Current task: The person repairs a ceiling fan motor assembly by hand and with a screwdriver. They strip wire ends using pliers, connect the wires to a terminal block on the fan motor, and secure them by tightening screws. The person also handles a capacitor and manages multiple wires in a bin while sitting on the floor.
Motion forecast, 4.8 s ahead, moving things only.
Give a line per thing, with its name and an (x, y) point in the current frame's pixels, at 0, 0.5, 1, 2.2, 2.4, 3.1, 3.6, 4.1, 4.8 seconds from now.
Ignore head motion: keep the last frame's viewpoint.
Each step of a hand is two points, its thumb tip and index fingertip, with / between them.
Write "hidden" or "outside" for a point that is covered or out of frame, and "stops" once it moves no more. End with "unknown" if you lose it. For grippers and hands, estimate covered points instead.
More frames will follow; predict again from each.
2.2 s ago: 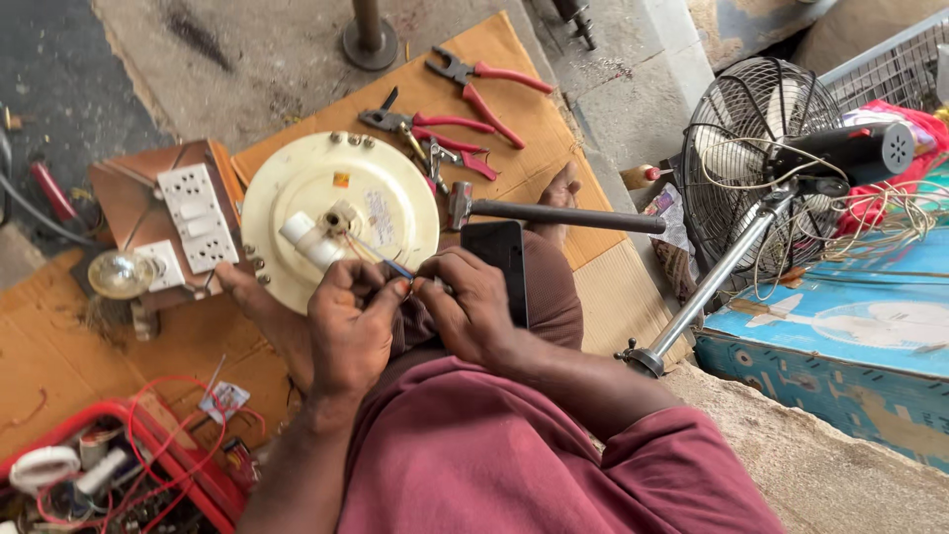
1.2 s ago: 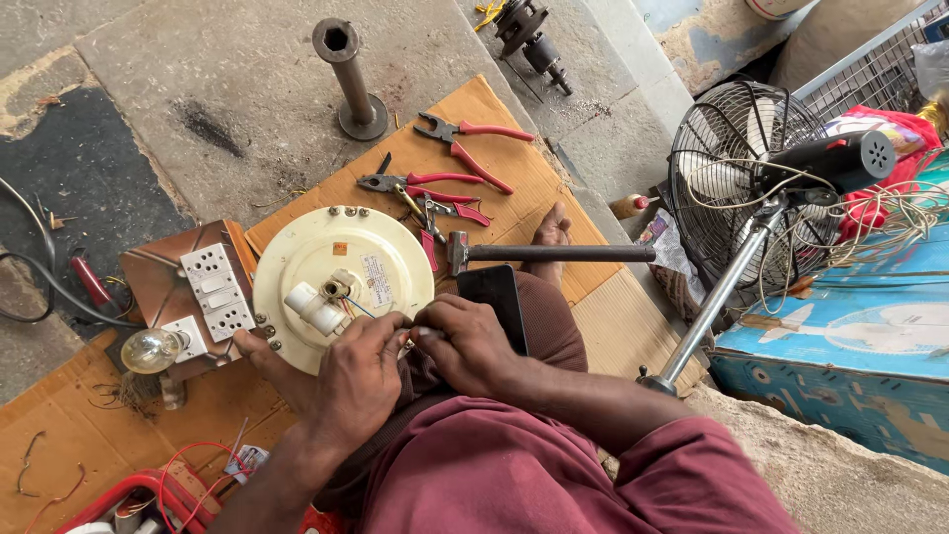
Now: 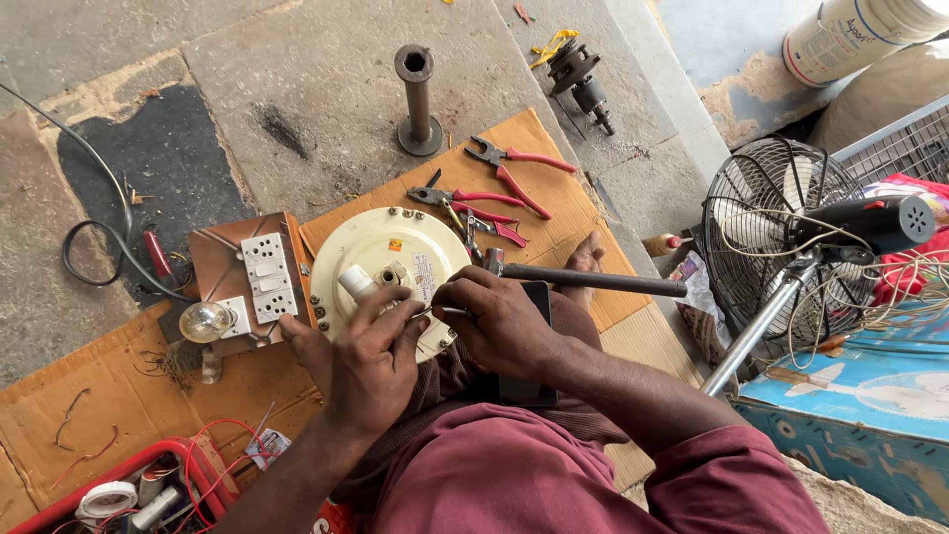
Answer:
thin coloured motor lead wires: (415, 307) (427, 308) (439, 309) (434, 313) (437, 317) (446, 314) (444, 314) (395, 303) hidden
yellow-handled screwdriver: (463, 311) (465, 306) hidden hidden (473, 312) (477, 314) (477, 308) (547, 315) hidden
left hand: (422, 321)/(420, 300) (435, 317)/(433, 307) (433, 318)/(434, 308) (433, 319)/(434, 304) (436, 321)/(434, 316) (443, 327)/(444, 312) (442, 328)/(444, 307) (441, 319)/(442, 307) (433, 323)/(434, 307)
right hand: (444, 318)/(440, 301) (449, 313)/(454, 306) (452, 334)/(451, 304) (447, 324)/(447, 306) (449, 316)/(452, 310) (453, 314)/(462, 318) (456, 308)/(465, 322) (529, 272)/(527, 271) (485, 242)/(499, 220)

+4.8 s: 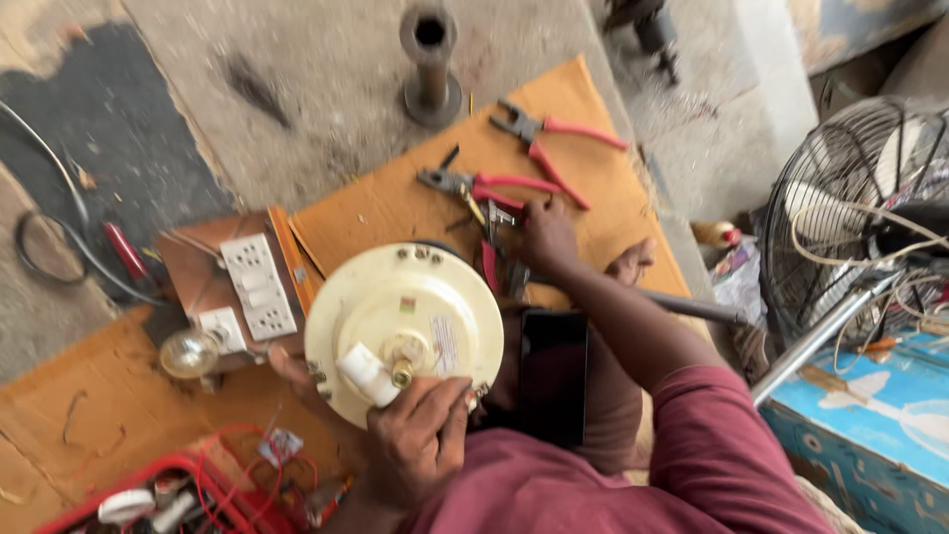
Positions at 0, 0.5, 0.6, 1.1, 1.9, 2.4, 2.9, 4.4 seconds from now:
thin coloured motor lead wires: hidden hidden hidden (434, 421) (465, 395) (466, 386) hidden (470, 351)
pink-handled wire stripper: (495, 225) (495, 225) (495, 225) (516, 257) (535, 243) (531, 239) (611, 251) (507, 366)
left hand: (464, 395)/(466, 380) (463, 391)/(463, 380) (463, 395)/(463, 384) (462, 400)/(460, 389) (464, 403)/(462, 389) (470, 397)/(468, 387) (460, 384)/(461, 372) (470, 362)/(471, 346)
right hand: (511, 236)/(528, 210) (525, 239)/(526, 223) (526, 241)/(529, 221) (532, 273)/(527, 250) (546, 265)/(548, 234) (523, 259)/(538, 237) (568, 261)/(570, 250) (495, 388)/(507, 331)

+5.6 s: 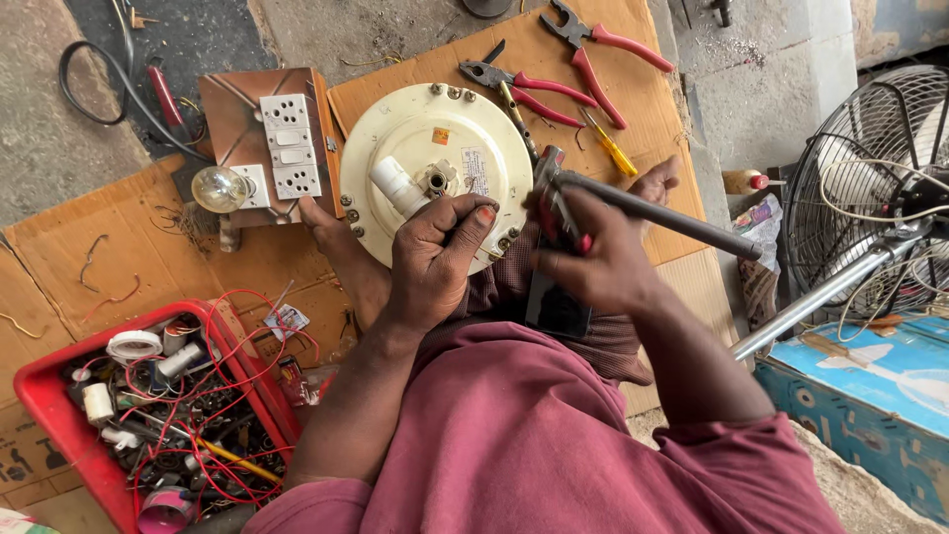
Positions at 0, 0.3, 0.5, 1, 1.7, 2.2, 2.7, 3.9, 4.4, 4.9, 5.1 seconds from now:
cream round ceiling fan motor: (436, 179) (436, 179) (436, 179) (436, 179) (436, 179) (436, 179) (436, 179) (436, 179) (436, 179) (436, 179) (455, 225)
white cylindrical capacitor: (399, 187) (399, 187) (399, 187) (399, 187) (399, 187) (399, 187) (399, 187) (399, 187) (399, 187) (399, 187) (411, 217)
thin coloured motor lead wires: (488, 203) (489, 204) (491, 206) (497, 211) (497, 215) (497, 218) (443, 214) (465, 256) (470, 253) (427, 242) (418, 240)
pink-handled wire stripper: (560, 217) (546, 237) (538, 242) (530, 248) (534, 247) (534, 245) (644, 149) (568, 165) stops
left hand: (485, 218)/(493, 210) (488, 218)/(493, 208) (490, 221)/(494, 211) (490, 222)/(495, 214) (494, 228)/(501, 215) (493, 229)/(500, 219) (475, 238)/(482, 230) (452, 265)/(460, 245) (462, 266)/(466, 249) (459, 282)/(453, 265) (451, 278)/(442, 260)
right hand: (540, 255)/(539, 202) (523, 288)/(524, 216) (520, 295)/(522, 226) (514, 298)/(519, 235) (521, 301)/(519, 234) (523, 289)/(526, 244) (607, 179)/(625, 151) (479, 267)/(474, 249) (477, 254)/(482, 256) (430, 238)/(443, 173) (409, 236)/(417, 192)

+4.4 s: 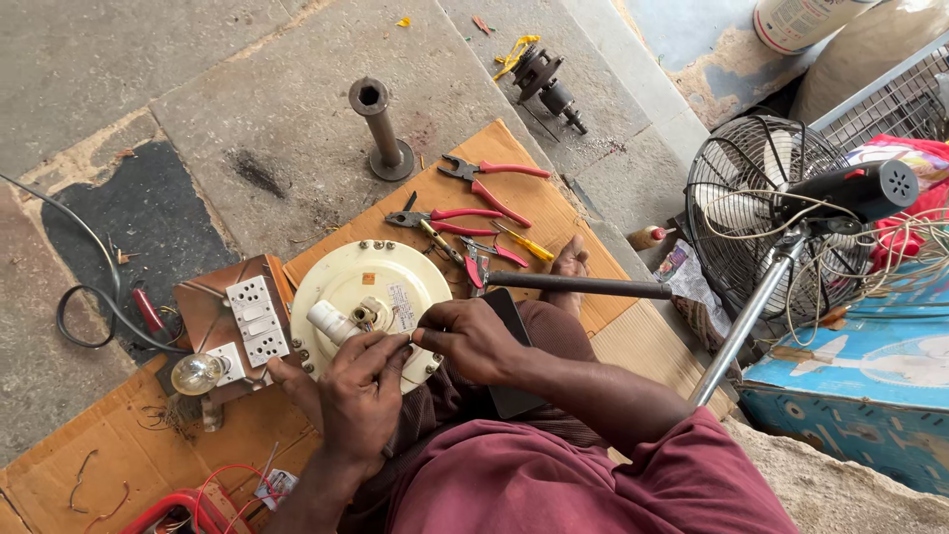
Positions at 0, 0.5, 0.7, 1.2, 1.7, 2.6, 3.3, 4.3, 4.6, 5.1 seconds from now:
cream round ceiling fan motor: (371, 319) (371, 319) (374, 318) (375, 313) (374, 303) (370, 311) (376, 287) (362, 282) stops
white cylindrical capacitor: (334, 323) (334, 323) (332, 321) (343, 295) (341, 285) (340, 293) (346, 271) (339, 259) stops
thin coloured motor lead wires: (409, 340) (365, 339) (361, 340) (366, 332) (372, 322) (332, 343) (343, 322) (343, 301) stops
yellow-handled screwdriver: (526, 243) (526, 243) (526, 243) (526, 243) (526, 243) (516, 232) (534, 211) (425, 304) stops
left hand: (403, 352)/(402, 336) (403, 366)/(393, 353) (398, 365)/(386, 352) (383, 360)/(375, 335) (381, 338)/(373, 324) (355, 356)/(351, 344) (363, 325)/(348, 312) (356, 316)/(348, 316) stops
right hand: (416, 338)/(424, 339) (365, 335)/(367, 280) (352, 339)/(353, 302) (381, 340)/(377, 306) (397, 335)/(390, 311) (527, 247)/(526, 236) (534, 227)/(542, 222) (445, 312)/(437, 298) (448, 308)/(437, 298) (454, 301)/(437, 303)

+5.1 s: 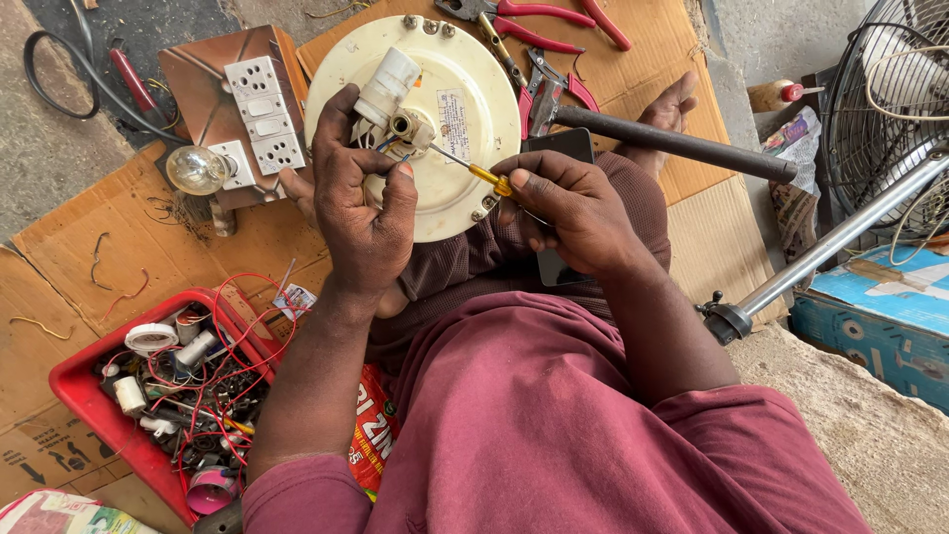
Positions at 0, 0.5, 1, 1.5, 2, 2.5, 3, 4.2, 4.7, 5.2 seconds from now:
white cylindrical capacitor: (387, 86) (392, 85) (386, 88) (391, 88) (387, 106) (395, 110) (392, 114) (396, 110) (394, 102) (395, 95)
thin coloured motor lead wires: (385, 147) (390, 147) (385, 148) (397, 143) (410, 140) (414, 144) (410, 144) (408, 141) stops
yellow-handled screwdriver: (485, 175) (482, 177) (471, 190) (461, 178) (449, 188) (455, 191) (456, 199) (451, 200) (457, 186) (451, 200)
left hand: (404, 169)/(393, 169) (408, 169)/(397, 168) (401, 170)/(391, 169) (411, 168)/(400, 168) (428, 159)/(412, 156) (438, 166)/(423, 164) (437, 161)/(423, 162) (439, 153)/(425, 163) (434, 156)/(422, 157) (432, 159)/(421, 155)
right hand: (521, 173)/(497, 171) (521, 177)/(499, 175) (502, 192)/(484, 204) (495, 186)/(501, 183) (499, 183)/(502, 177) (506, 184)/(508, 178) (515, 183)/(504, 203) (484, 202)/(504, 192) (499, 186)/(504, 197) (493, 177)/(491, 212)

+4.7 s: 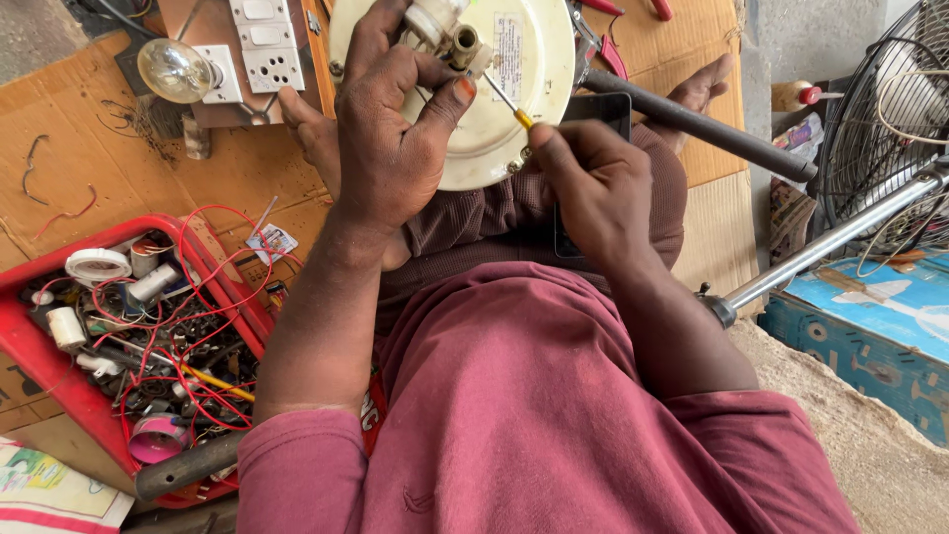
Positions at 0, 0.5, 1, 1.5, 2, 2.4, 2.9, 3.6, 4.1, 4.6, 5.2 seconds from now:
white cylindrical capacitor: (434, 16) (438, 6) (441, 5) (433, 6) (439, 9) outside stops
thin coloured motor lead wires: (440, 59) (436, 62) (439, 61) (431, 63) (436, 65) (411, 85) (414, 106) (406, 80) (413, 114) (438, 113) (444, 148)
yellow-handled screwdriver: (525, 120) (522, 134) (526, 128) (521, 126) (532, 134) (575, 137) (477, 129) (585, 109) (482, 124) (554, 141) (539, 186)
left hand: (470, 91)/(457, 90) (468, 94)/(456, 87) (468, 93)/(457, 87) (464, 91)/(453, 86) (471, 95)/(454, 92) (343, 67)/(346, 46) (421, 107)/(422, 112) (411, 100)/(400, 86) (387, 96)/(402, 94) (428, 128)/(439, 121) (471, 160)/(463, 158)
right hand: (538, 137)/(536, 151) (537, 124)/(522, 166) (539, 125)/(532, 148) (520, 149)/(538, 135) (541, 128)/(546, 134) (527, 141)/(543, 127) (441, 131)/(433, 144) (533, 107)/(532, 108) (436, 129)/(433, 148) (499, 159)/(499, 158) (504, 199)/(501, 184)

